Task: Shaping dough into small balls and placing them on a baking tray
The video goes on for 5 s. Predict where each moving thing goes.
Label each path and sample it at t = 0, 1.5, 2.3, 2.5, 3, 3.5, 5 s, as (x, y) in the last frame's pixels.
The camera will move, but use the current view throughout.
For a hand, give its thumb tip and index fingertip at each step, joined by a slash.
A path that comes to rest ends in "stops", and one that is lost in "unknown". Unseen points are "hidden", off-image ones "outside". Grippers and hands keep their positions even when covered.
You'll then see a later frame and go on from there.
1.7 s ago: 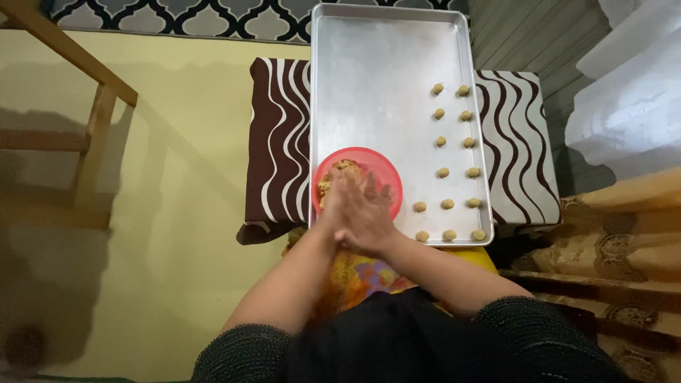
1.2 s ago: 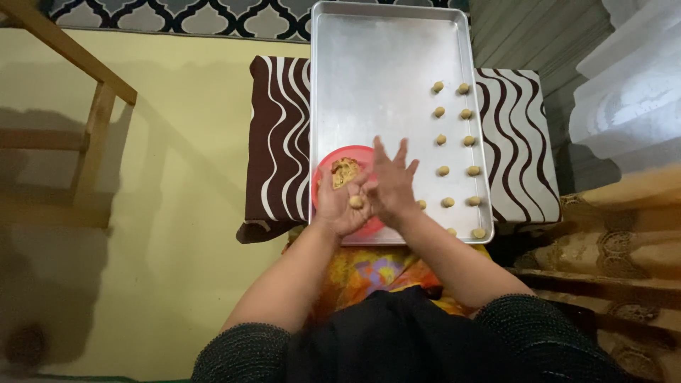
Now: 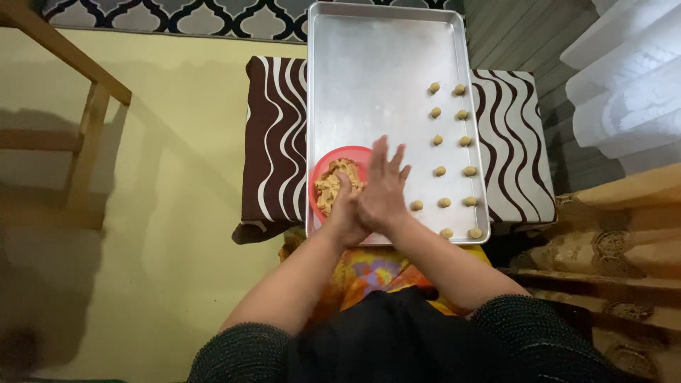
left hand: (326, 171)/(383, 171) (344, 169)/(370, 159) (331, 167)/(388, 166) (338, 174)/(372, 174) (328, 213)/(354, 172) (337, 177)/(370, 176) (321, 164)/(367, 167)
right hand: (346, 192)/(373, 146) (334, 226)/(354, 165) (357, 190)/(381, 141) (338, 232)/(355, 168) (336, 232)/(346, 173) (331, 244)/(340, 183) (338, 234)/(343, 179)

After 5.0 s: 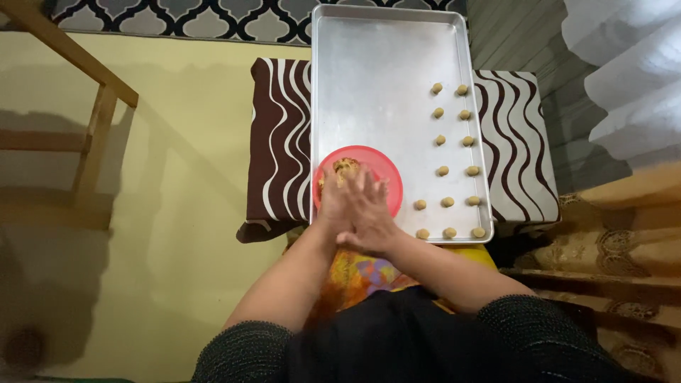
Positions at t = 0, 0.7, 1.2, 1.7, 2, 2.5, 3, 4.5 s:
small dough ball: hidden hidden hidden (338, 191) (325, 186) (332, 187) (330, 187) (321, 184)
left hand: (319, 164)/(365, 167) (329, 166)/(374, 162) (332, 168)/(384, 173) (294, 163)/(345, 157) (286, 160)/(330, 148) (283, 156)/(336, 141) (289, 155)/(335, 143) (284, 152)/(323, 142)
right hand: (337, 234)/(341, 179) (357, 194)/(377, 146) (356, 197)/(374, 148) (386, 172)/(402, 140) (387, 182)/(386, 176) (378, 197)/(380, 198) (372, 200)/(374, 194) (363, 210)/(355, 172)

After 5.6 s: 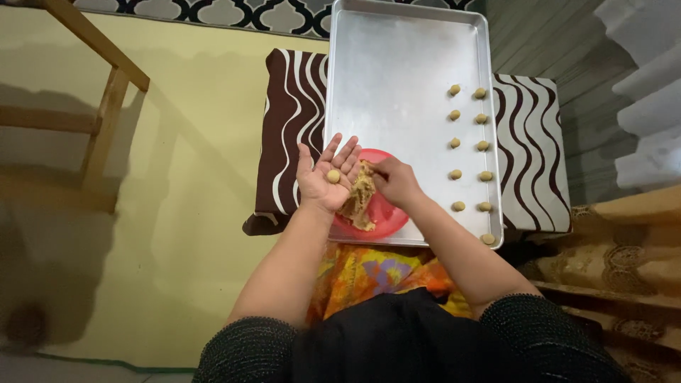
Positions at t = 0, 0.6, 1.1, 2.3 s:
small dough ball: (333, 177) (365, 194) hidden hidden
left hand: (294, 143)/(337, 134) (319, 154)/(367, 155) (344, 187)/(377, 173) (326, 162)/(373, 161)
right hand: (375, 180)/(371, 171) (367, 149)/(381, 131) (347, 194)/(378, 144) (347, 233)/(361, 174)

